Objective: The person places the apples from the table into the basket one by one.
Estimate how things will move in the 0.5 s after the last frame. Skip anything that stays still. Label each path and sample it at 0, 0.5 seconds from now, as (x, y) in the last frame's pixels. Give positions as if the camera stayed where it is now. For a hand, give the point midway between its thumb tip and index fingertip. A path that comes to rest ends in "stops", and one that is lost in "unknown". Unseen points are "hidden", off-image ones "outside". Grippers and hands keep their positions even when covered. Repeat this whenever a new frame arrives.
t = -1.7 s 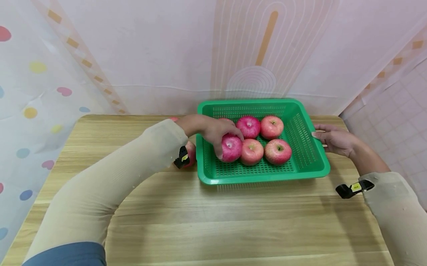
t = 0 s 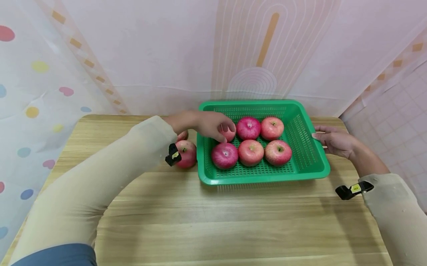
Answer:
left hand: (219, 137) (210, 122)

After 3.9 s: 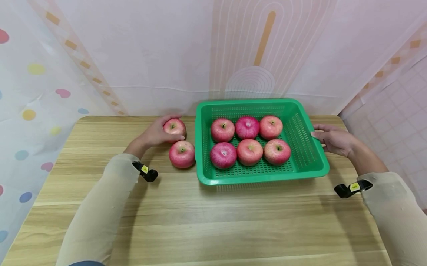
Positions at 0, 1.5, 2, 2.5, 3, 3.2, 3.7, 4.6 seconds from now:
pink-red apple: (173, 130) (174, 130) (170, 126) (165, 124) (165, 123) (165, 121) (166, 116) (174, 105)
left hand: (173, 126) (173, 125) (170, 122) (166, 120) (165, 119) (165, 117) (167, 113) (176, 103)

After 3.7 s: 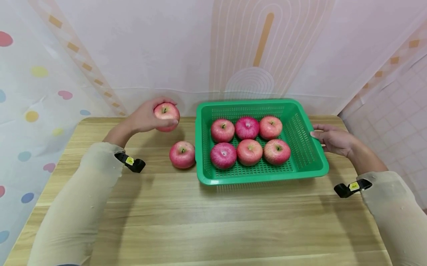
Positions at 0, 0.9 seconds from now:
pink-red apple: (166, 117) (174, 106)
left hand: (167, 114) (176, 104)

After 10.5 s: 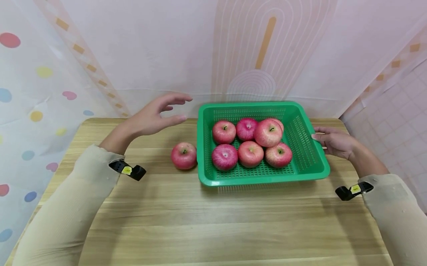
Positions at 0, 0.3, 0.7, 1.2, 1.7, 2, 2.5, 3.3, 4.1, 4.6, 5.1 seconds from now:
pink-red apple: (184, 156) (184, 156) (184, 156) (184, 156) (184, 156) (184, 156) (184, 155) (184, 155) (181, 153) (174, 148) (168, 139)
left hand: (179, 109) (174, 115) (172, 123) (173, 134) (178, 145) (180, 148) (185, 152) (185, 154) (181, 151) (174, 145) (169, 136)

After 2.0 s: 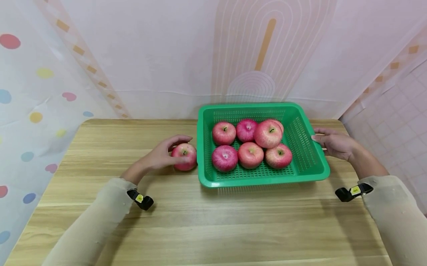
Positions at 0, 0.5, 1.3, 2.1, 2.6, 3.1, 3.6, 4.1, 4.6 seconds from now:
pink-red apple: (184, 157) (184, 156) (184, 156) (181, 154) (175, 149) (168, 140) (169, 131) (176, 121) (186, 116)
left hand: (180, 149) (185, 153) (185, 155) (181, 153) (174, 146) (169, 137) (170, 129) (177, 118) (188, 112)

